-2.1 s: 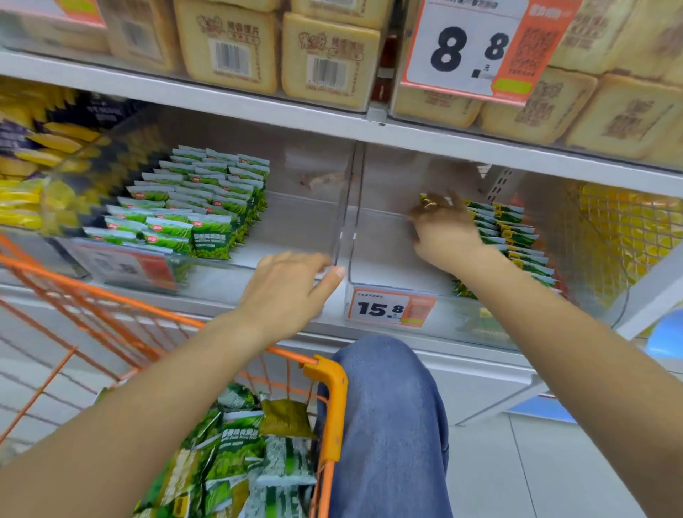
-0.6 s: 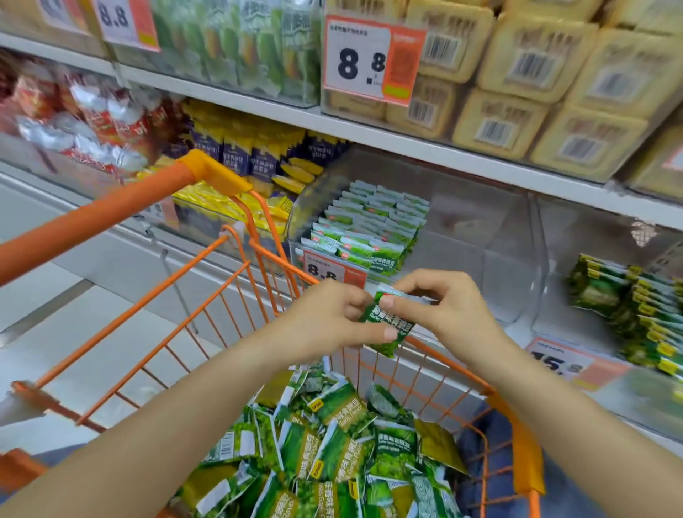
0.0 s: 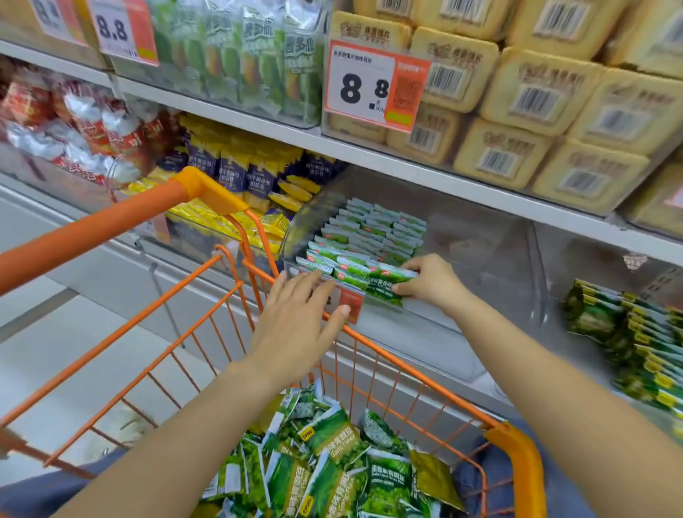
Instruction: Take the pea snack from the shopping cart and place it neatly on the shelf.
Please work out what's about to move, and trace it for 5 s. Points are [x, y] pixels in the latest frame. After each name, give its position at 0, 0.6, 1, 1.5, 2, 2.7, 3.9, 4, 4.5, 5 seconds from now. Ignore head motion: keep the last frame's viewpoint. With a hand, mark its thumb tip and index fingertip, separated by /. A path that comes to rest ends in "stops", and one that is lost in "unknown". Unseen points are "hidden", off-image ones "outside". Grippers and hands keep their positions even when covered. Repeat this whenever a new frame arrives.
green pea packet with white edges: hidden hidden hidden hidden [351, 307] [378, 321] [377, 308] stops
green and gold garlic pea packet: [331, 435] [331, 435] [331, 435] [331, 435] [331, 435] [331, 435] [331, 435] [331, 435] [336, 436] [434, 378]
left hand: [347, 303]/[338, 274] [343, 303]/[336, 278] [339, 288]/[330, 279] [234, 500]/[229, 455] [353, 293]/[356, 275] [351, 307]/[349, 316] [335, 299]/[330, 293] [341, 296]/[336, 297] [321, 421]/[313, 425] [416, 334]/[411, 339]
right hand: [393, 290]/[400, 275] [377, 290]/[398, 279] [396, 281]/[414, 263] [354, 334]/[349, 332] [381, 295]/[362, 305] [395, 291]/[388, 298] [387, 285]/[400, 285] [398, 289]/[403, 280] [370, 344]/[366, 338] [431, 366]/[418, 343]

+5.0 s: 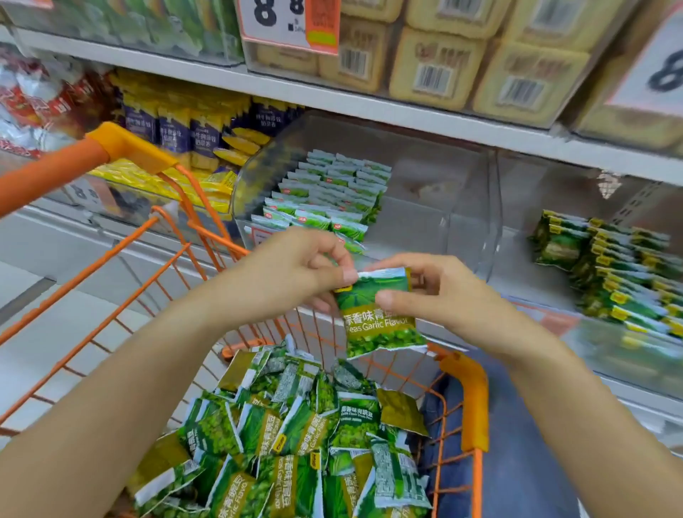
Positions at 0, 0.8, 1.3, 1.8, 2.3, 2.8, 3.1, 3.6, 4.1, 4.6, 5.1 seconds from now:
green and gold garlic pea packet: [378, 312] [559, 258] [554, 256] [560, 254] stops
green pea packet with white edges: [397, 475] [397, 475] [397, 475] [397, 475] [397, 475] [379, 442] [337, 364] [366, 223] [348, 247] [339, 257] [338, 260]
left hand: [359, 271]/[354, 277] [484, 271]/[464, 286] [487, 272]/[460, 289] [492, 272]/[460, 288] [378, 329]/[387, 333] [330, 361]/[330, 363] [343, 378]/[286, 379] [300, 262]/[295, 240] [294, 268]/[287, 261] stops
right hand: [367, 298]/[359, 279] [568, 244]/[562, 239] [558, 250]/[564, 231] [579, 243]/[575, 223] [418, 319]/[411, 315] [367, 434]/[390, 430] [333, 358]/[335, 364] [368, 220]/[368, 218] [345, 251]/[366, 245] [350, 245]/[366, 259] [349, 227]/[356, 244]

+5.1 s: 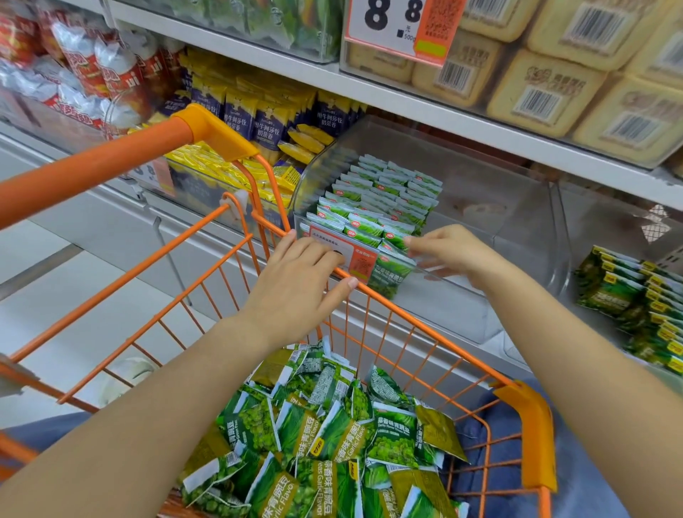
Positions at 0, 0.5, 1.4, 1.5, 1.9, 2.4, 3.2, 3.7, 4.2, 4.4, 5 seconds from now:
green and gold garlic pea packet: [341, 435] [341, 435] [341, 435] [341, 435] [341, 435] [337, 433] [350, 332] [556, 294] [631, 290] [617, 296] [624, 304]
left hand: [353, 274]/[339, 265] [355, 274]/[339, 266] [354, 275]/[339, 269] [354, 274]/[338, 268] [353, 261]/[344, 251] [304, 376]/[291, 356] [357, 366]/[358, 354] [547, 319]/[518, 309] [549, 306]/[501, 304] [562, 305]/[510, 305] [566, 299]/[534, 272]
right hand: [404, 239]/[408, 256] [386, 235]/[391, 256] [451, 189]/[411, 202] [448, 183]/[402, 193] [416, 243]/[400, 241] [345, 443]/[318, 388] [375, 316]/[387, 316] [561, 304]/[563, 286] [633, 286]/[640, 270] [618, 293]/[617, 278] [602, 271]/[590, 267]

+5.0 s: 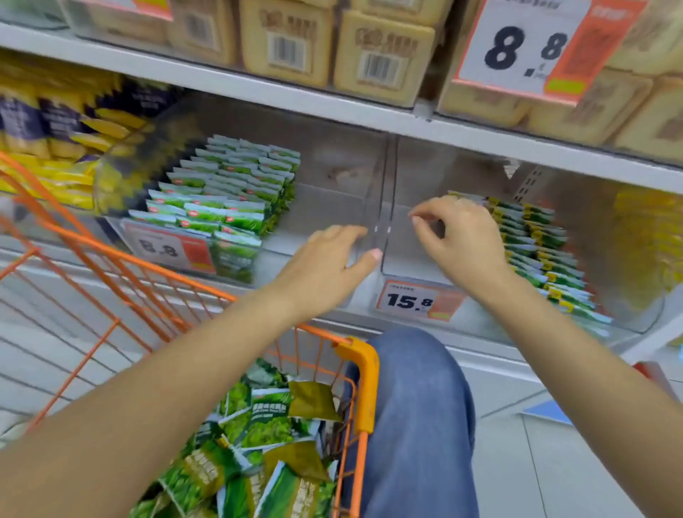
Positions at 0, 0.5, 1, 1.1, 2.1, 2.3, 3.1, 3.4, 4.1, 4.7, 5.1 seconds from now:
green and gold garlic pea packet: [449, 242] [434, 251] [434, 251] [434, 251] hidden hidden hidden hidden hidden hidden hidden
green and gold garlic pea packet: [296, 496] [291, 504] [243, 372] [229, 358] [475, 238] [459, 239] [456, 249] [455, 254] [455, 254] [455, 254] hidden
green and gold garlic pea packet: [313, 401] [313, 401] [313, 401] [313, 401] [313, 401] [313, 401] [313, 401] [313, 401] [249, 397] [227, 340] [435, 236]
left hand: [381, 250]/[366, 229] [221, 387]/[229, 387] [207, 323]/[234, 341] [208, 323]/[233, 352] [390, 243]/[363, 213] [391, 246]/[363, 219] [385, 268]/[366, 222] [256, 372]/[269, 358] [218, 385]/[232, 352] [213, 329]/[237, 337] [380, 227]/[379, 225]
right hand: [416, 216]/[412, 214] [291, 481]/[238, 463] [240, 352]/[240, 354] [240, 334]/[240, 334] [473, 236]/[486, 219] [455, 235]/[462, 217] [435, 221]/[428, 214] [265, 380]/[250, 365] [251, 376]/[264, 379] [221, 346]/[223, 328] [434, 252]/[429, 236]

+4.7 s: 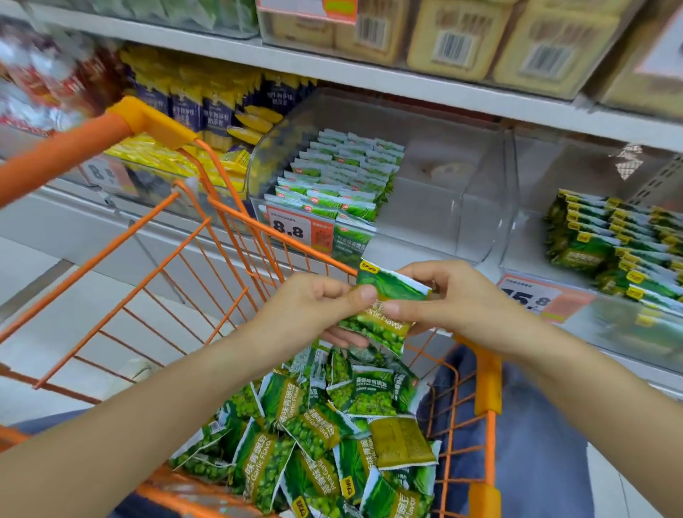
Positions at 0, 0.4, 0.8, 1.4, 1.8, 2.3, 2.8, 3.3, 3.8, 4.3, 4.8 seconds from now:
green and gold garlic pea packet: [383, 307] [590, 229] [588, 244] [582, 259] [582, 257] [582, 256] [582, 256] [582, 256] hidden hidden hidden
green and gold garlic pea packet: [397, 502] hidden hidden hidden hidden [399, 511] [381, 335] [493, 276] [593, 260] [592, 267] [583, 264]
left hand: [376, 295]/[384, 307] [531, 216]/[517, 216] [524, 243]/[508, 184] [517, 243]/[510, 182] [506, 239]/[493, 182] [351, 389]/[353, 378] [377, 325]/[355, 346] [518, 286]/[465, 278] [596, 254]/[576, 238] [603, 270]/[590, 234] [430, 331]/[428, 333]
right hand: [385, 310]/[375, 297] [585, 245]/[576, 229] [582, 245]/[591, 223] [590, 246]/[594, 252] [551, 223]/[538, 220] [370, 473]/[393, 444] [399, 304]/[406, 311] [572, 248]/[547, 254] [668, 275]/[644, 304] [671, 275]/[642, 298] [468, 309]/[450, 314]

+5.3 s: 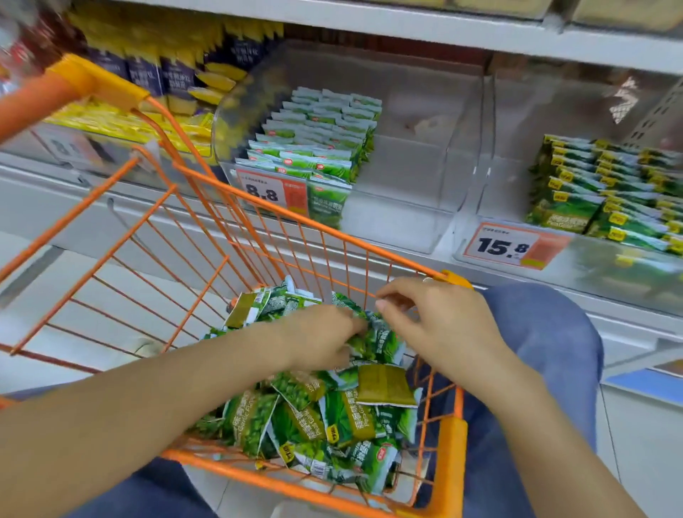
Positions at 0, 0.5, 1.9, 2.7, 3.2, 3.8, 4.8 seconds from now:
green pea packet with white edges: [361, 337] [370, 202] [377, 202] [390, 146] [395, 126] hidden [359, 116]
left hand: [349, 347]/[363, 326] [335, 230]/[379, 178] [302, 165]/[297, 168] [302, 166]/[303, 172] [303, 175]/[298, 186] [303, 182]/[294, 158] [255, 382]/[256, 368]
right hand: [375, 291]/[372, 287] [387, 195]/[381, 221] [365, 198]/[382, 193] [378, 147]/[400, 143] [403, 132]/[418, 128] [350, 112]/[352, 98] [265, 311]/[268, 306]

